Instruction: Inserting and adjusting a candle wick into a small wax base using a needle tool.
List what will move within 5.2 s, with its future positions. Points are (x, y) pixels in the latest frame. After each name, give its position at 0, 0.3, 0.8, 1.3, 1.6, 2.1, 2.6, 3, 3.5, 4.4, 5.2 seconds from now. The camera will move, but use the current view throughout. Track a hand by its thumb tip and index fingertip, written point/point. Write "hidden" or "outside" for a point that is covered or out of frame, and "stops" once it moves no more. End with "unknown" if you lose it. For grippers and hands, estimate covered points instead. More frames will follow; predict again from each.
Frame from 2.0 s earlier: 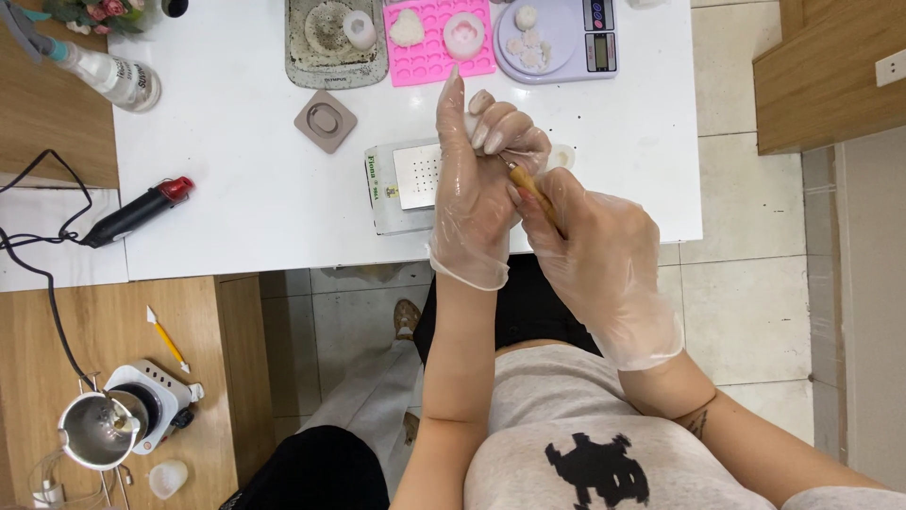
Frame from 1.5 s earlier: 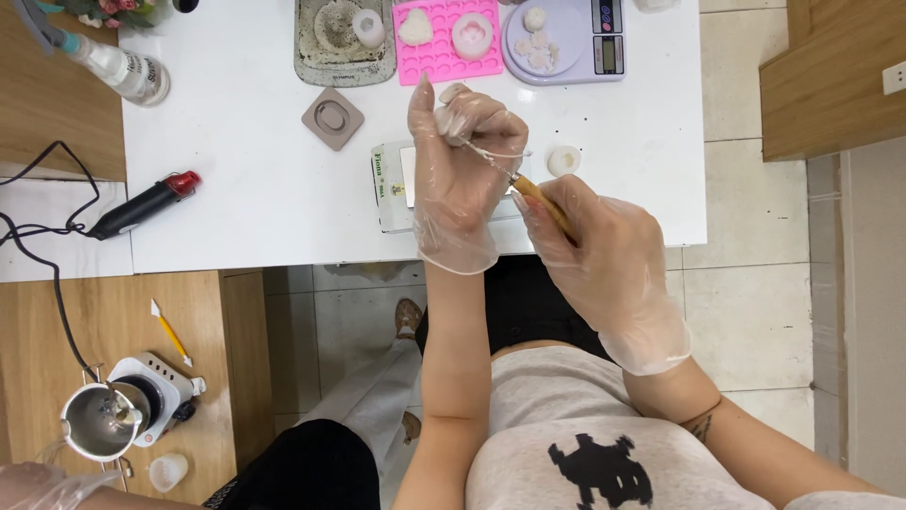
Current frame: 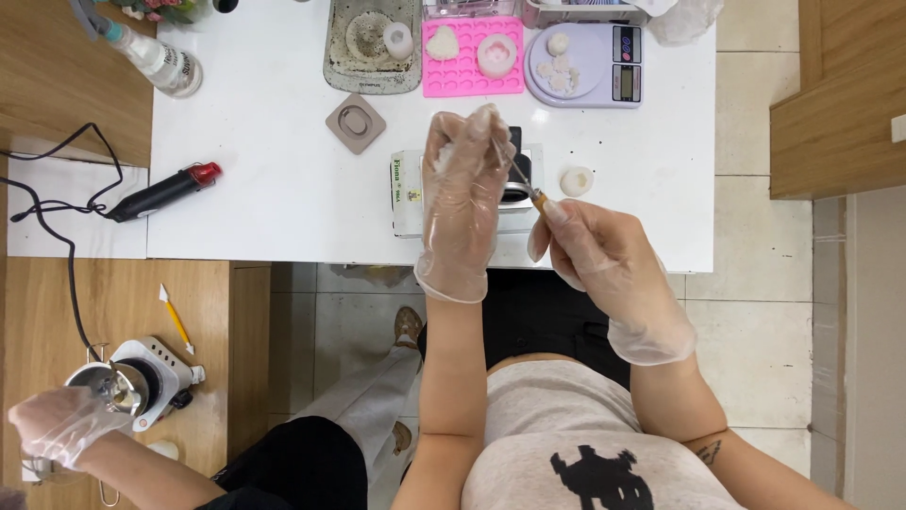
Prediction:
wooden-handled needle tool: (539, 200) (580, 167) (593, 169) (595, 176) (604, 163) (608, 160) (570, 165) (600, 152) (584, 151) (614, 152) (625, 134)
small round white wax base: (443, 159) (436, 169) (480, 180) (445, 161) (480, 173) (483, 178) (490, 175) (468, 171) (482, 173) (501, 178) (510, 146)
thin white candle wick: (500, 153) (498, 156) (542, 154) (539, 163) (552, 156) (553, 157) (559, 154) (531, 132) (550, 155) (521, 153) (613, 131)
left hand: (483, 126)/(468, 139) (477, 139)/(455, 157) (547, 162)/(505, 176) (485, 128)/(469, 149) (526, 149)/(501, 167) (551, 166)/(509, 174) (553, 149)/(520, 163) (526, 139)/(494, 158) (540, 146)/(510, 163) (506, 144)/(514, 133) (484, 114)/(520, 114)
right hand: (557, 200)/(542, 252) (582, 186)/(562, 209) (552, 179)/(565, 174) (551, 190)/(555, 201) (569, 173)/(561, 188) (578, 172)/(564, 190) (572, 173)/(549, 192) (601, 165)/(577, 178) (574, 156)/(549, 169) (555, 173)/(566, 159) (600, 144)/(600, 152)

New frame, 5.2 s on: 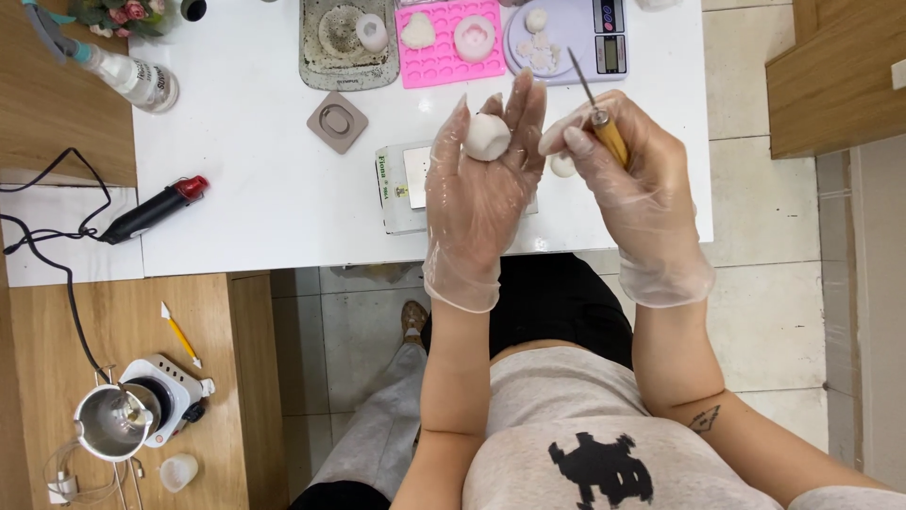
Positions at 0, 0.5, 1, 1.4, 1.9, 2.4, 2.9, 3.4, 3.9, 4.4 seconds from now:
wooden-handled needle tool: (599, 116) (577, 114) (533, 130) (532, 131) (531, 130) (535, 128) (527, 144) (528, 141) (527, 144) (561, 134)
thin white candle wick: (586, 113) (541, 122) (508, 139) (510, 139) (511, 139) (513, 140) hidden hidden hidden (515, 152)
left hand: (456, 107)/(493, 103) (447, 100)/(504, 85) (452, 107)/(496, 98) (459, 110)/(505, 100) (470, 110)/(516, 103) (462, 113)/(522, 93) (457, 110)/(512, 97) (462, 117)/(508, 105) (473, 119)/(514, 106) (451, 106)/(505, 103)
right hand: (574, 128)/(575, 137) (542, 135)/(528, 131) (525, 149)/(528, 136) (524, 148)/(534, 136) (518, 139)/(539, 133) (526, 142)/(540, 126) (512, 156)/(521, 129) (512, 147)/(522, 126) (513, 145)/(528, 131) (561, 137)/(561, 123)

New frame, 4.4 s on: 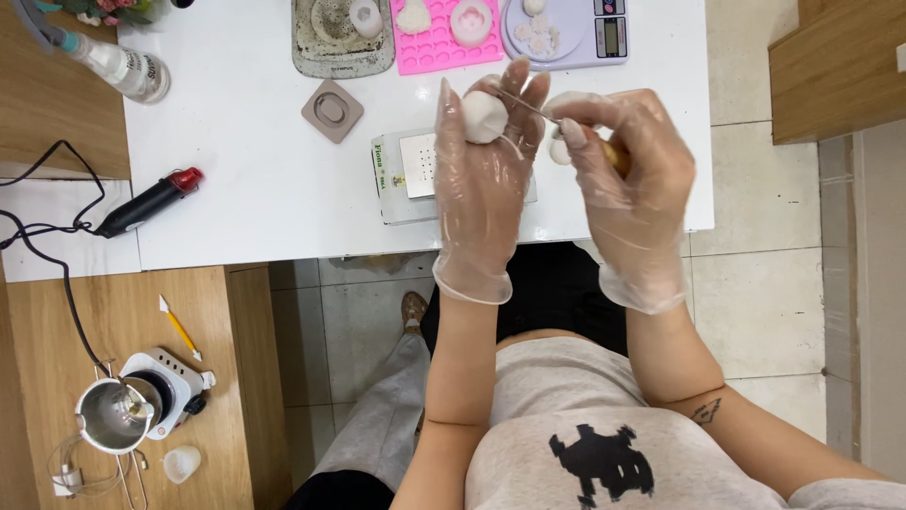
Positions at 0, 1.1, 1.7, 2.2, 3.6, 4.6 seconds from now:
wooden-handled needle tool: (558, 123) (547, 159) (545, 155) (535, 153) (530, 162) (514, 165)
small round white wax base: (483, 118) (472, 126) (471, 122) (464, 122) (418, 118) (448, 123)
thin white candle wick: (511, 143) (483, 154) (488, 154) (486, 152) (446, 149) (468, 159)
left hand: (444, 96)/(500, 92) (429, 98)/(473, 98) (431, 97)/(471, 96) (426, 94)/(463, 97) (375, 97)/(409, 79) (415, 96)/(443, 93)
right hand: (558, 127)/(557, 113) (545, 160)/(553, 145) (539, 156)/(549, 142) (529, 150)/(541, 141) (535, 158)/(543, 153) (514, 166)/(523, 164)

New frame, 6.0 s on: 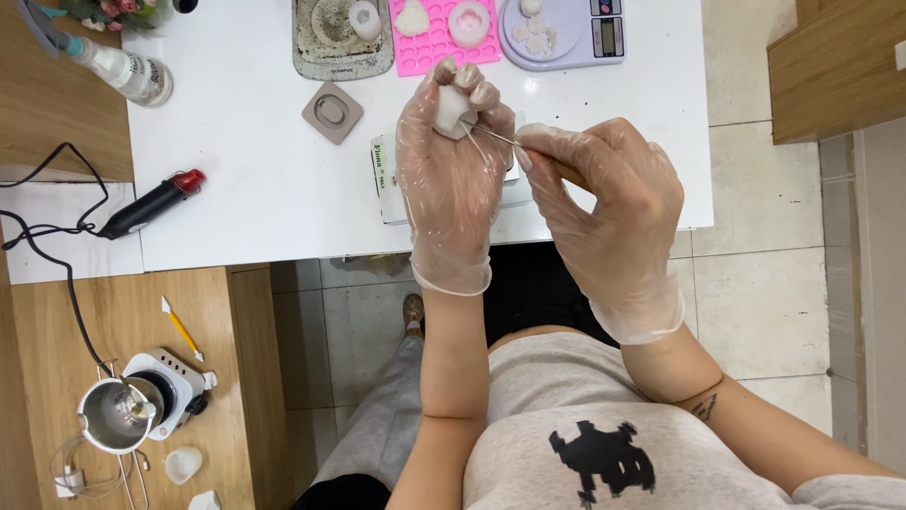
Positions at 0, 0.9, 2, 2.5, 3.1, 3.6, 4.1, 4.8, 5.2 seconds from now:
small round white wax base: (453, 112) (454, 115) (432, 113) (438, 112) (445, 109) stops
thin white candle wick: (476, 144) (472, 148) (451, 148) (456, 149) (467, 143) (474, 147) (477, 147) (476, 143) (485, 138)
left hand: (424, 85)/(445, 69) (428, 89)/(445, 82) (404, 91)/(419, 78) (407, 90)/(422, 73) (416, 85)/(432, 69) (422, 88)/(437, 72) (427, 91)/(441, 73) (422, 89)/(437, 66) (419, 90)/(434, 68)

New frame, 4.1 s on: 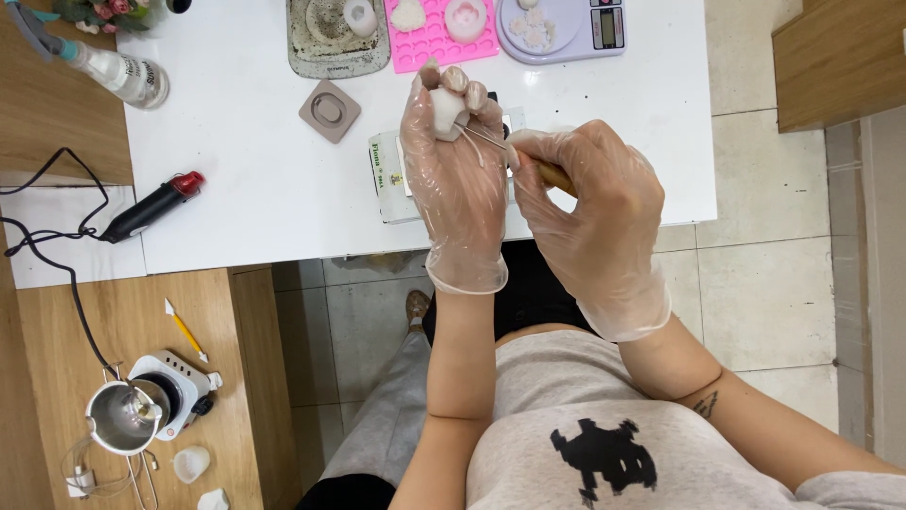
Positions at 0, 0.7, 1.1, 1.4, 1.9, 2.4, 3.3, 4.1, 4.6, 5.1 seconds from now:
wooden-handled needle tool: (515, 152) (528, 151) (518, 156) (521, 157) (520, 157) (520, 155) (525, 142) (611, 192) (556, 167) (502, 142)
small round white wax base: (449, 115) (445, 111) (443, 113) (446, 113) (448, 113) (450, 112) (456, 108) (548, 176) (588, 206) (481, 111)
thin white candle wick: (473, 146) (471, 142) (480, 137) (482, 133) (484, 132) (485, 129) (486, 120) hidden hidden hidden
left hand: (420, 90)/(434, 71) (415, 88)/(430, 64) (412, 89)/(427, 67) (416, 91)/(431, 67) (418, 90)/(433, 66) (420, 93)/(435, 66) (430, 85)/(443, 64) (584, 170)/(570, 134) (631, 203)/(602, 163) (448, 96)/(486, 61)
right hand: (514, 153)/(522, 149) (521, 148)/(535, 146) (514, 157)/(525, 157) (516, 154)/(524, 148) (515, 154)/(529, 152) (515, 149)/(529, 146) (516, 135)/(526, 133) (579, 191)/(579, 182) (621, 202)/(575, 159) (508, 153)/(517, 140)

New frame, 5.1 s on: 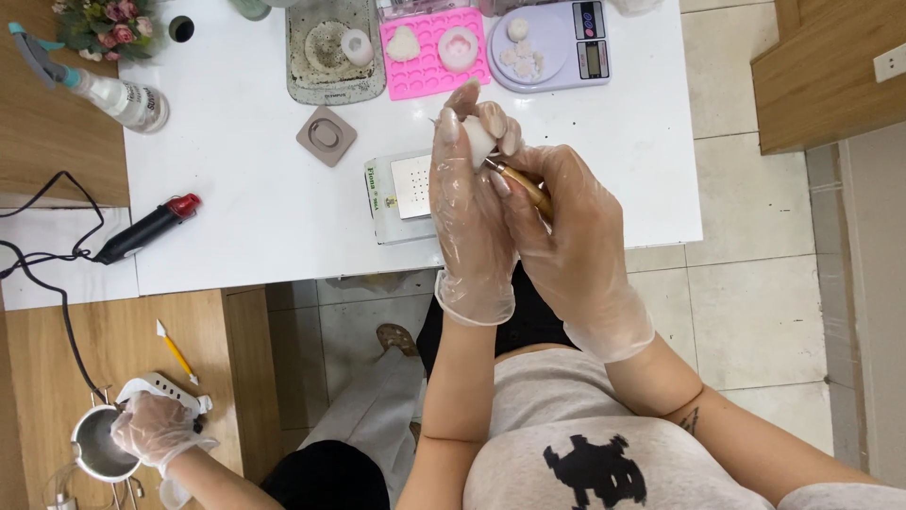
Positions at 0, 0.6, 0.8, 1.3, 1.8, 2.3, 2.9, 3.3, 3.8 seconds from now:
wooden-handled needle tool: (497, 167) (499, 174) (503, 171) (505, 175) (514, 190) (516, 145) (536, 113) (492, 127) (410, 157)
small round white wax base: (477, 139) (475, 138) (475, 137) (470, 139) (446, 140) (458, 128) (438, 163) (445, 205) (380, 244)
thin white candle wick: hidden hidden hidden (488, 152) (458, 167) (474, 167) hidden hidden hidden
left hand: (446, 124)/(481, 92) (441, 121)/(473, 95) (442, 116)/(477, 91) (439, 114)/(471, 95) (409, 117)/(437, 95) (389, 127)/(454, 77) (399, 139)/(444, 126) (471, 171)/(485, 183) (405, 218)/(417, 224)
right hand: (503, 178)/(511, 165) (497, 184)/(507, 165) (501, 183)/(518, 172) (504, 184)/(520, 176) (511, 196)/(532, 196) (478, 189)/(508, 136) (537, 124)/(522, 139) (480, 149)/(464, 149) (404, 168)/(395, 178)

